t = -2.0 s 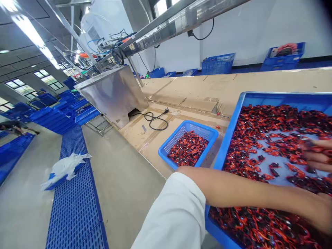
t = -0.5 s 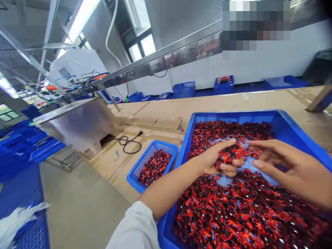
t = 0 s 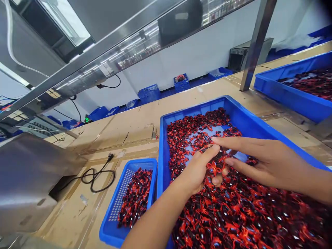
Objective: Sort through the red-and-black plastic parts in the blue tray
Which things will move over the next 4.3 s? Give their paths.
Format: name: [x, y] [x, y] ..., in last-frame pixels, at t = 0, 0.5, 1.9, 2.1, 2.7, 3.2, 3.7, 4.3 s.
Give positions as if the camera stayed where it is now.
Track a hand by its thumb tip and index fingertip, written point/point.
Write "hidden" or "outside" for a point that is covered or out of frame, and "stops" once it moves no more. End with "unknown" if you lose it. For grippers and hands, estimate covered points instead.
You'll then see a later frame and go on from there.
small bunch of red-and-black plastic parts: hidden hidden [225, 153] [234, 137] [235, 148] [235, 159] [238, 156] [241, 153]
left hand: [221, 142]/[225, 162] [210, 142]/[221, 154] [212, 144]/[220, 158] [209, 142]/[218, 152] [216, 149]/[217, 162] [218, 146]/[222, 160] [217, 144]/[222, 158] [220, 138]/[222, 156]
right hand: [228, 157]/[211, 142] [227, 158]/[216, 148] [218, 161]/[217, 160] [232, 133]/[230, 145] [223, 174]/[209, 170] [230, 155]/[232, 164] [216, 167]/[216, 165] [222, 142]/[241, 158]

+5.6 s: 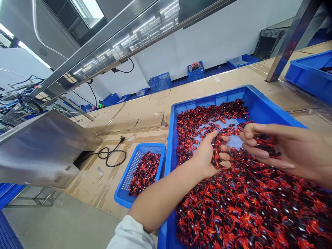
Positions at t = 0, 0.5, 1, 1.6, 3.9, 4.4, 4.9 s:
handful of red-and-black plastic parts: [217, 151] [223, 156] [229, 156] [228, 156] hidden hidden hidden
small bunch of red-and-black plastic parts: [264, 144] hidden hidden [279, 144] hidden hidden hidden
left hand: [218, 133]/[225, 139] [226, 137]/[230, 148] [242, 136]/[238, 153] [227, 128]/[236, 155] unknown
right hand: [246, 127]/[250, 144] [232, 154]/[237, 160] unknown

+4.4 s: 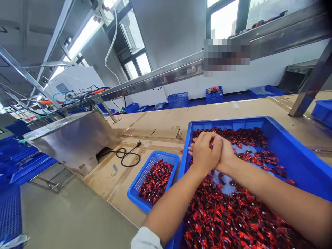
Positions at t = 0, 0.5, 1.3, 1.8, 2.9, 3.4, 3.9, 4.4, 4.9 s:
handful of red-and-black plastic parts: hidden hidden hidden [232, 167] [235, 166] [236, 166] [237, 167] [238, 172] [236, 170]
small bunch of red-and-black plastic parts: hidden hidden hidden [259, 154] outside outside outside [286, 157] [265, 146]
left hand: [219, 138]/[221, 141] [206, 136]/[205, 132] [226, 156]/[240, 158] [241, 157]/[237, 163] [244, 155]/[243, 165] [250, 157]/[244, 167] [250, 157]/[245, 168] [249, 162]/[245, 172] [246, 159]/[244, 170]

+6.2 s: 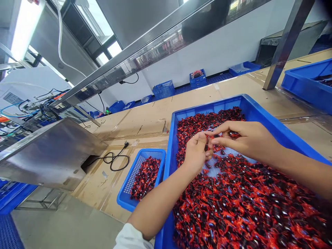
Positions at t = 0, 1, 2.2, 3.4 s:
small bunch of red-and-black plastic parts: [231, 135] [228, 145] [222, 145] [231, 138]
left hand: [208, 128]/[213, 135] [204, 132]/[215, 129] [201, 127]/[209, 131] [212, 127]/[210, 142]
right hand: [210, 140]/[211, 137] [209, 153]/[205, 143] [204, 148]/[205, 149] [216, 139]/[208, 134]

